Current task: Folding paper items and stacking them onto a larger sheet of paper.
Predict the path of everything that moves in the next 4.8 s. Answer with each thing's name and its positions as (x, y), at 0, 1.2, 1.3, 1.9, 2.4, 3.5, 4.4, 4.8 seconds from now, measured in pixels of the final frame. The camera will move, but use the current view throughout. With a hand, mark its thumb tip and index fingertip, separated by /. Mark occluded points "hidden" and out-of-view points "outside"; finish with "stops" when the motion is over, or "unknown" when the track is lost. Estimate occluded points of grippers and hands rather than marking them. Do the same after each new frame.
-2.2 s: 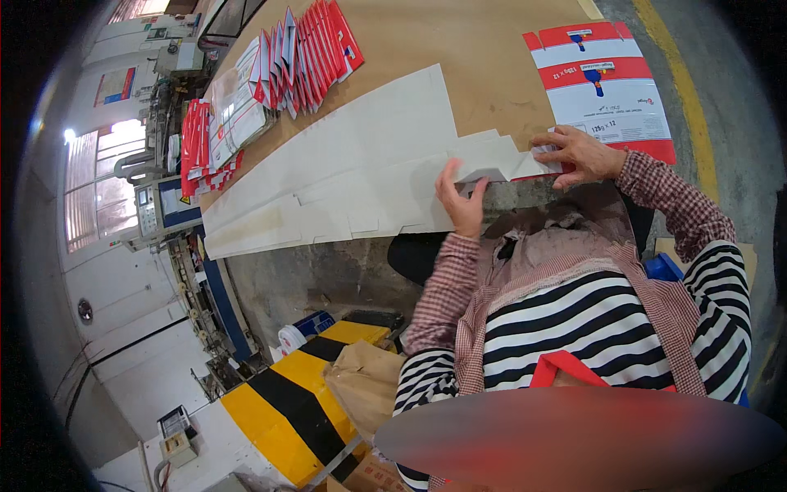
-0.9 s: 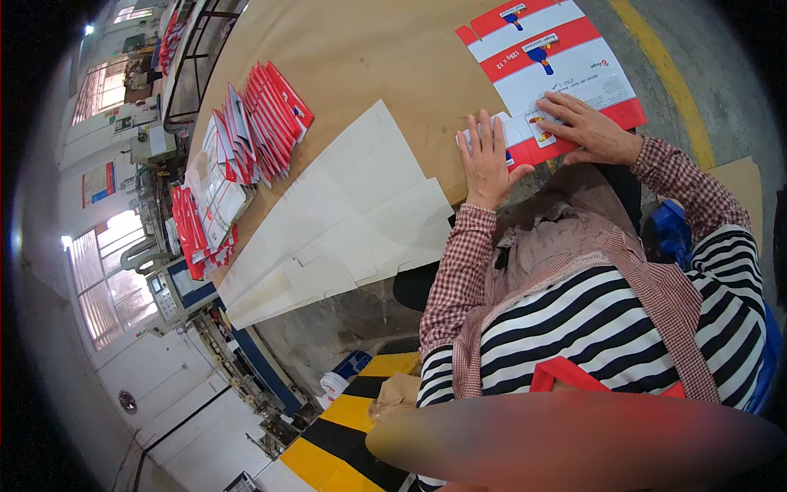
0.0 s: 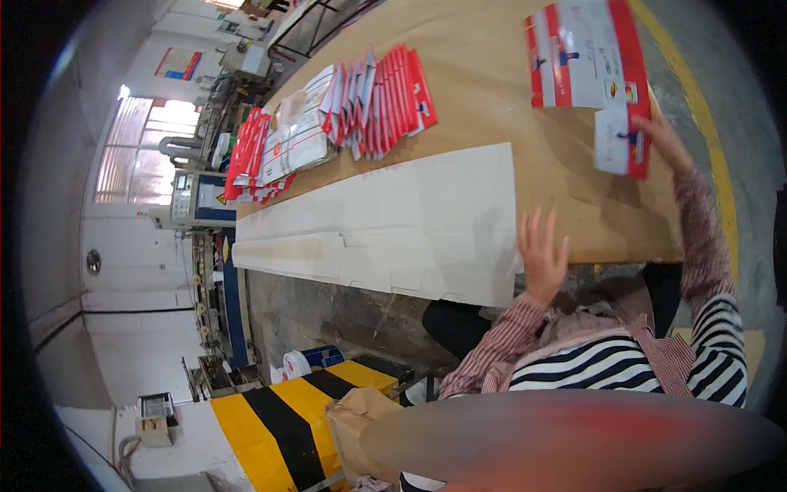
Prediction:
red and white paper carton: (593, 71) (427, 91) stops
red and white paper carton: (473, 224) (511, 239) (533, 235) (631, 202) (638, 199) (635, 201) (633, 206) (640, 216)
left hand: (565, 242)/(550, 212) (601, 264)/(603, 245) (617, 269)/(618, 249) (613, 240)/(608, 236) (612, 261)/(621, 233) (591, 278)/(594, 241) (539, 276)/(553, 252) (527, 262)/(494, 260)
right hand: (631, 119)/(626, 97) (598, 257)/(582, 224) (613, 253)/(601, 229) (686, 221)/(692, 196) (650, 238)/(646, 208) (652, 230)/(636, 196) (598, 262)/(589, 234) (603, 276)/(593, 241)

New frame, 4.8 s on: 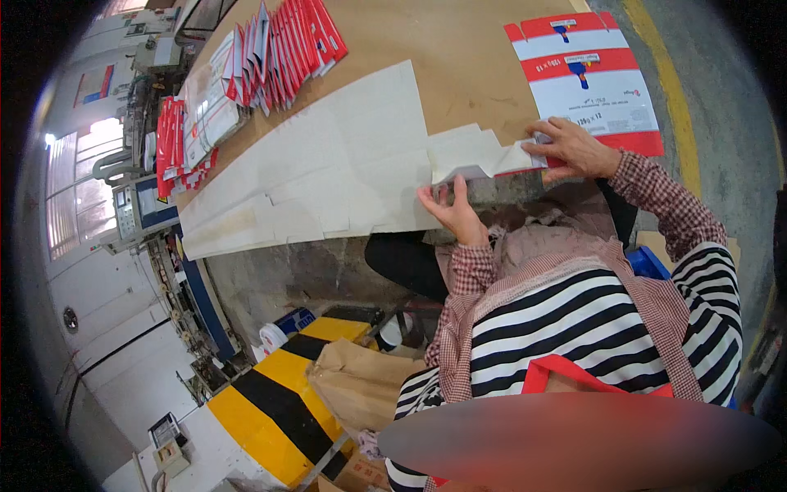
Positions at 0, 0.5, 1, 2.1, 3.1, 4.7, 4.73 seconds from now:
red and white paper carton: (575, 111) (582, 102) (580, 90) (429, 5) (331, 29) stops
red and white paper carton: (384, 150) (384, 150) (384, 150) (384, 150) (408, 166) (570, 105) (576, 104)
left hand: (457, 178)/(421, 182) (522, 162)/(497, 134) (550, 171)/(518, 107) (464, 192)/(423, 169) (557, 180)/(550, 156) (570, 184)/(570, 140) (574, 188)/(576, 139)
right hand: (544, 181)/(526, 146) (553, 186)/(532, 155) (581, 158)/(557, 120) outside (564, 153)/(543, 125) (639, 155)/(646, 132) (660, 155)/(674, 136)

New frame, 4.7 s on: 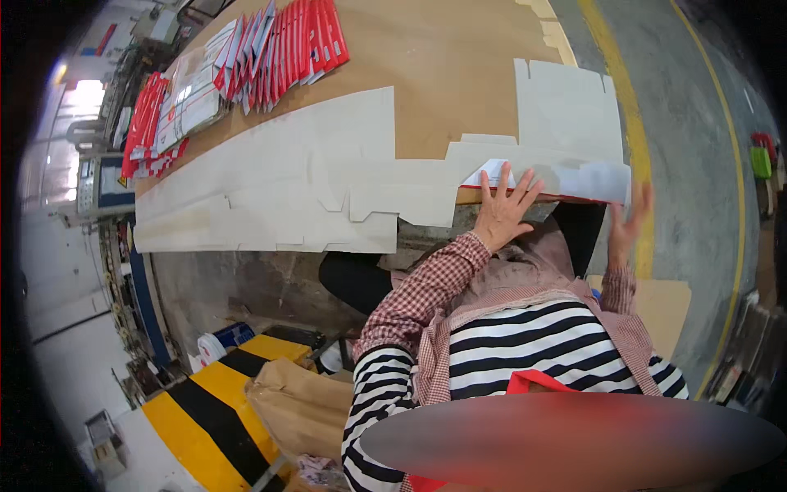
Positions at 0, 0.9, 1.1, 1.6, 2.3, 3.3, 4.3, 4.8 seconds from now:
red and white paper carton: (551, 144) (536, 132) (540, 134) (539, 144) (545, 145) (553, 138) (354, 26) (331, 43)
red and white paper carton: (353, 154) (353, 154) (353, 154) (353, 154) (353, 154) (353, 154) (353, 154) (267, 188)
left hand: (533, 226)/(541, 180) (469, 158)/(460, 149) (463, 189)/(456, 172) (452, 219)/(428, 189) (514, 201)/(500, 167) (518, 176)/(509, 139) (410, 237)/(391, 210) (386, 213)/(388, 206)
right hand: (619, 199)/(634, 182) (547, 184)/(550, 143) (542, 184)/(540, 158) (509, 221)/(495, 190) (528, 220)/(504, 196) (599, 181)/(606, 161) (374, 29)/(372, 14) (443, 100)/(419, 65)

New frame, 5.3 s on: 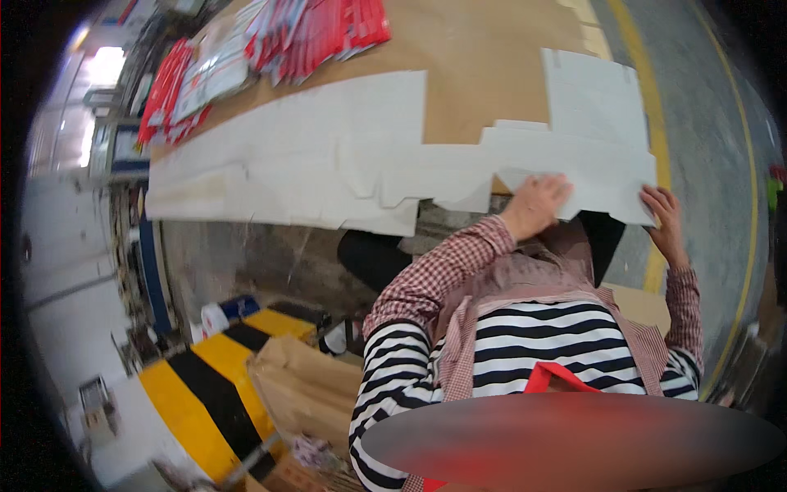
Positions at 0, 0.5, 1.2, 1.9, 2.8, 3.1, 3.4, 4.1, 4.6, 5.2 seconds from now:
red and white paper carton: (578, 145) (595, 146) (605, 148) (595, 123) (582, 152) (582, 156) (595, 154) (601, 148) (596, 99) (400, 5)
left hand: (555, 222)/(569, 187) (561, 214)/(570, 181) (573, 232)/(588, 185) (518, 167)/(515, 160) (475, 212)/(453, 188) (462, 186)/(448, 184) (550, 222)/(543, 151) (552, 174)/(538, 131) (563, 166)/(549, 128) (424, 223)/(396, 195)
right hand: (645, 215)/(646, 197) (588, 201)/(592, 167) (656, 213)/(671, 204) (592, 188)/(604, 143) (542, 223)/(531, 191) (541, 221)/(530, 191) (564, 217)/(554, 185) (562, 202)/(560, 172) (575, 167)/(589, 147) (411, 12)/(411, 1)

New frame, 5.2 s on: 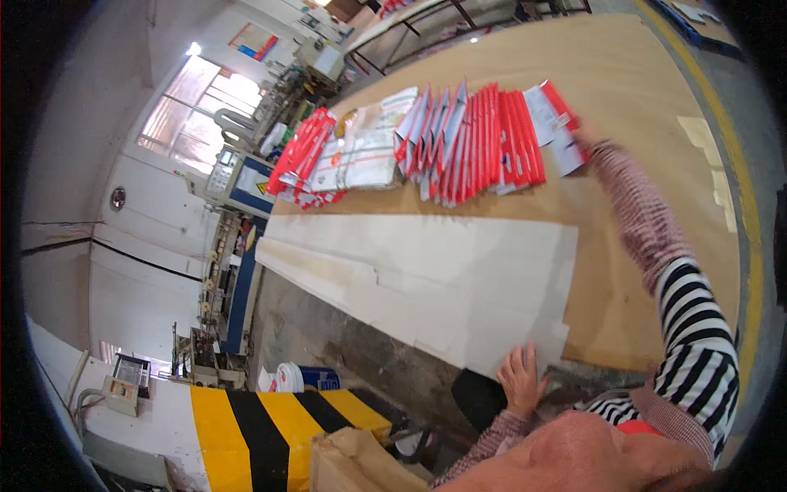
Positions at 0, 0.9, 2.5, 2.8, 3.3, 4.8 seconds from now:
red and white paper carton: (523, 293) (684, 336) (736, 343) (704, 318) (698, 312) (716, 343)
left hand: (547, 374)/(530, 344) (650, 413)/(675, 372) (670, 419)/(708, 368) (630, 372)/(644, 348) (617, 330)/(611, 312) (651, 387)/(666, 328)
right hand: (566, 135)/(564, 120) (727, 389)/(730, 376) (738, 374)/(747, 355) (708, 365)/(707, 332) (689, 364)/(699, 341) (665, 390)/(665, 358)

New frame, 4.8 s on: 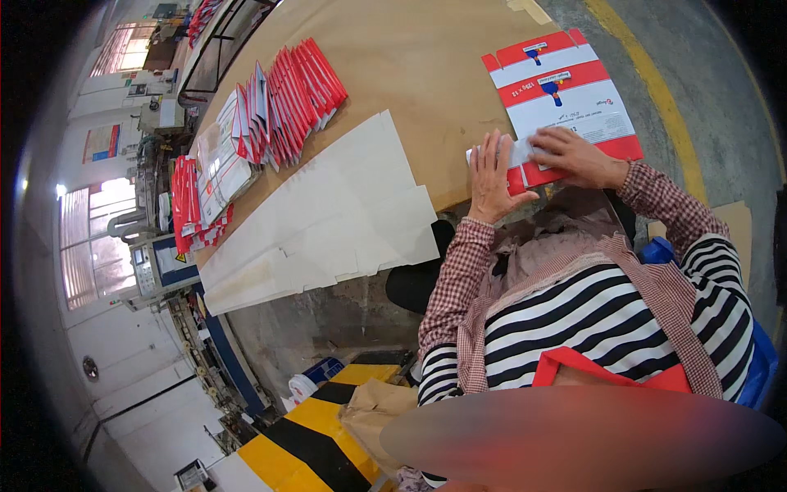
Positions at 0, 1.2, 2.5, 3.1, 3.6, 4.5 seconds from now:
red and white paper carton: (559, 113) (521, 51) (325, 70) stops
red and white paper carton: (371, 197) (371, 197) (375, 199) (534, 113) (543, 104) (555, 119)
left hand: (539, 190)/(508, 137) (532, 132)/(504, 104) (429, 221)/(432, 214) (535, 193)/(532, 147) (541, 155)/(536, 138) (576, 192)/(560, 141)
right hand: (561, 186)/(530, 160) (545, 108)/(547, 84) (469, 145)/(429, 117) (625, 138)/(616, 123) (597, 116)/(597, 89) (624, 138)/(625, 118)

